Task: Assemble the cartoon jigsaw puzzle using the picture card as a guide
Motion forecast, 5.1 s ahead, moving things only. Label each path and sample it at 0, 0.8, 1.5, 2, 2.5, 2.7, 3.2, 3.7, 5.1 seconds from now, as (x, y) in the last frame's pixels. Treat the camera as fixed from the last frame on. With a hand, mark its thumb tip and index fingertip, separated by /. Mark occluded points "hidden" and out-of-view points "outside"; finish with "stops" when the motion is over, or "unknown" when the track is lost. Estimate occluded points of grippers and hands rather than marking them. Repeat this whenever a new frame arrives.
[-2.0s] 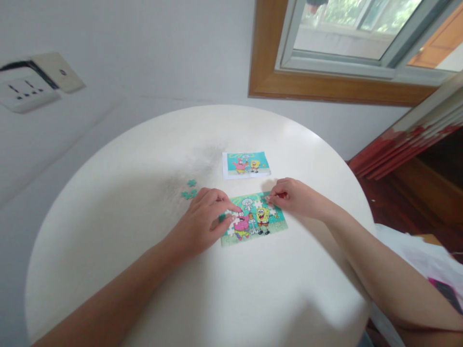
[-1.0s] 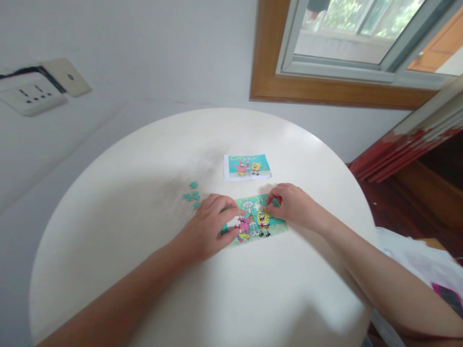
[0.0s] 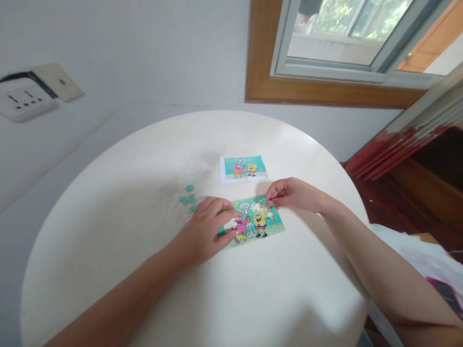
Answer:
teal jigsaw piece: (268, 203) (264, 207) (263, 200) (260, 203) (258, 201) (259, 200) (225, 234) stops
left hand: (236, 227)/(242, 218) (233, 228)/(241, 218) (235, 228)/(241, 218) (230, 223)/(239, 211) (215, 211)/(227, 204) (216, 212)/(227, 205) (219, 223)/(226, 213) (215, 228)/(226, 216) (223, 235)/(231, 215)
right hand: (271, 207)/(270, 202) (276, 207)/(265, 211) (273, 201)/(263, 199) (268, 203)/(263, 202) (266, 203)/(261, 202) (266, 203)/(262, 202) (234, 231)/(224, 237) (232, 232)/(221, 239) (237, 234)/(230, 241)

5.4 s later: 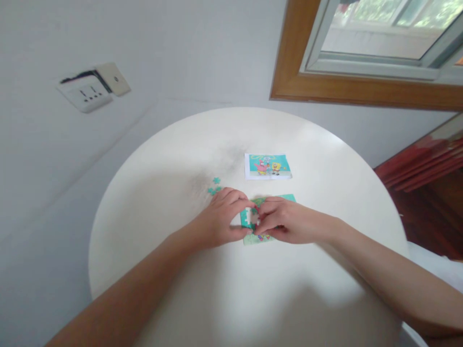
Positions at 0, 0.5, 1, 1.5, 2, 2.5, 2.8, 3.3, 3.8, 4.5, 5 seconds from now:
teal jigsaw piece with pink patch: hidden (215, 230) (215, 230) (215, 230) (228, 238) (230, 237) (231, 236) (230, 233) (229, 235) (225, 238) (225, 238)
left hand: (246, 229)/(254, 209) (222, 193)/(236, 186) (218, 189)/(229, 185) (207, 234)/(206, 231) (217, 237)/(218, 236) (220, 231)/(217, 232) (220, 232)/(217, 234) (225, 235)/(221, 234) (224, 236)/(222, 234) (208, 216)/(214, 213) (219, 215)/(221, 210)
right hand: (266, 232)/(256, 241) (275, 211)/(260, 213) (266, 245)/(259, 225) (271, 225)/(265, 213) (277, 216)/(267, 204) (233, 245)/(229, 231) (236, 238)/(230, 234) (234, 239)/(232, 231) (239, 235)/(234, 233) (245, 222)/(240, 216) (231, 215)/(229, 209)

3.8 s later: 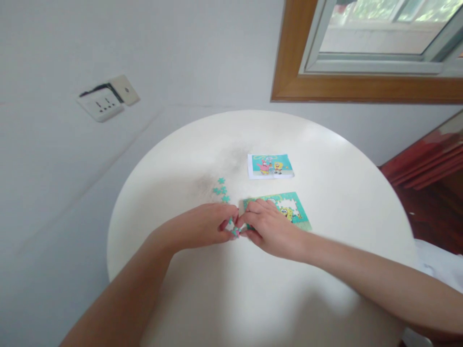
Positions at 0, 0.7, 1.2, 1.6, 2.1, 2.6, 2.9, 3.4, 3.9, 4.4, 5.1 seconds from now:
mostly pink jigsaw piece: (234, 210) (234, 210) (234, 211) (234, 211) (272, 183) (264, 208) stops
left hand: (230, 233)/(228, 231) (214, 214)/(221, 212) (225, 213)/(227, 209) (226, 214)/(229, 212) (244, 210)/(241, 213) (254, 214)/(251, 217) (255, 214)/(252, 216) (256, 211)/(254, 213) (262, 207)/(259, 211) (261, 211)/(255, 214) (260, 212)/(255, 213)
right hand: (245, 232)/(239, 230) (250, 219)/(245, 214) (236, 213)/(234, 207) (239, 212)/(235, 210) (278, 187)/(270, 187) (275, 214)/(266, 212) (273, 214)/(265, 215) (269, 217)/(264, 218) (269, 214)/(266, 220) (275, 215)/(271, 223) (278, 224)/(274, 231)

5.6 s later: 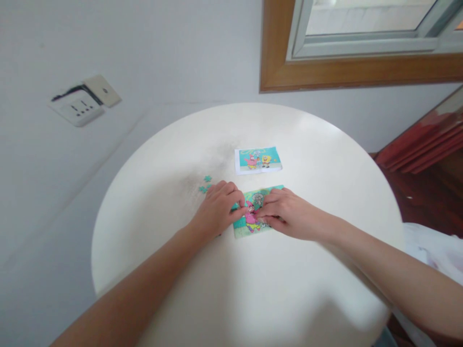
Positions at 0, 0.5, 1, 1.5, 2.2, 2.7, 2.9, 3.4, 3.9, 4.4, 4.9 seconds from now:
teal jigsaw piece: (212, 219) (212, 219) (212, 219) (212, 219) (212, 219) (212, 219) (212, 219) (215, 219) (218, 218) (219, 216) (229, 213)
left hand: (246, 209)/(241, 208) (241, 197)/(238, 201) (224, 189)/(227, 192) (222, 189)/(226, 193) (221, 189)/(225, 192) (206, 177)/(211, 181) (207, 179)/(214, 182) (211, 185)/(216, 189) (211, 220)/(216, 216) (214, 214)/(216, 214) (226, 211)/(225, 212)
right hand: (263, 219)/(258, 224) (262, 218)/(256, 221) (263, 217)/(250, 213) (264, 218)/(250, 219) (262, 216)/(250, 215) (222, 221)/(217, 213) (216, 225)/(213, 216) (224, 222)/(219, 216) (225, 220)/(220, 216) (247, 207)/(238, 204) (245, 222)/(245, 217)

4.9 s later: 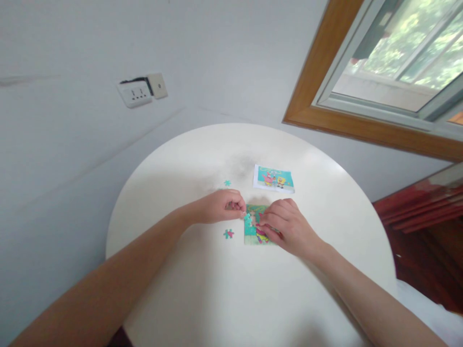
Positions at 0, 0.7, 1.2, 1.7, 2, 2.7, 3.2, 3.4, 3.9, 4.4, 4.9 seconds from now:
teal jigsaw piece: (247, 218) (255, 217) (296, 206) (297, 214) (297, 221) (292, 215) (290, 218) (290, 216) (292, 221) (294, 222) hidden
left hand: (245, 215)/(241, 217) (250, 215)/(248, 219) (247, 212)/(251, 215) (249, 213)/(251, 214) (249, 212)/(250, 213) (248, 213)/(249, 214) (247, 212)/(248, 213) (247, 213)/(249, 212) (246, 212)/(250, 210) (243, 202)/(247, 201) (238, 188)/(240, 186)
right hand: (260, 230)/(260, 226) (263, 227)/(258, 228) (305, 209)/(299, 207) (303, 214)/(298, 215) (303, 220)/(299, 221) (298, 216)/(292, 217) (295, 218)/(289, 219) (295, 217)/(288, 216) (298, 225)/(292, 222) (297, 225)/(292, 224) (276, 227)/(269, 225)

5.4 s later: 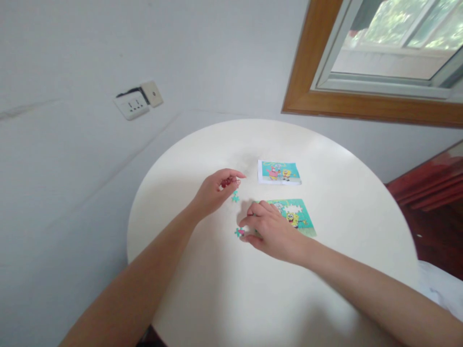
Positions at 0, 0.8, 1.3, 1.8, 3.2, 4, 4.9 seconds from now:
teal jigsaw piece with pink patch: (239, 232) (240, 235) (277, 198) (266, 214) (262, 217) stops
left hand: (240, 184)/(243, 179) (238, 236)/(234, 237) (253, 212)/(250, 214) (259, 213)/(258, 215) (258, 216)/(260, 215) (257, 215)/(258, 216) (250, 212)/(258, 211)
right hand: (244, 238)/(240, 230) (245, 238)/(241, 234) (287, 201)/(277, 198) (277, 217)/(266, 215) (268, 218)/(267, 219) (269, 216)/(266, 218) (273, 214)/(267, 212)

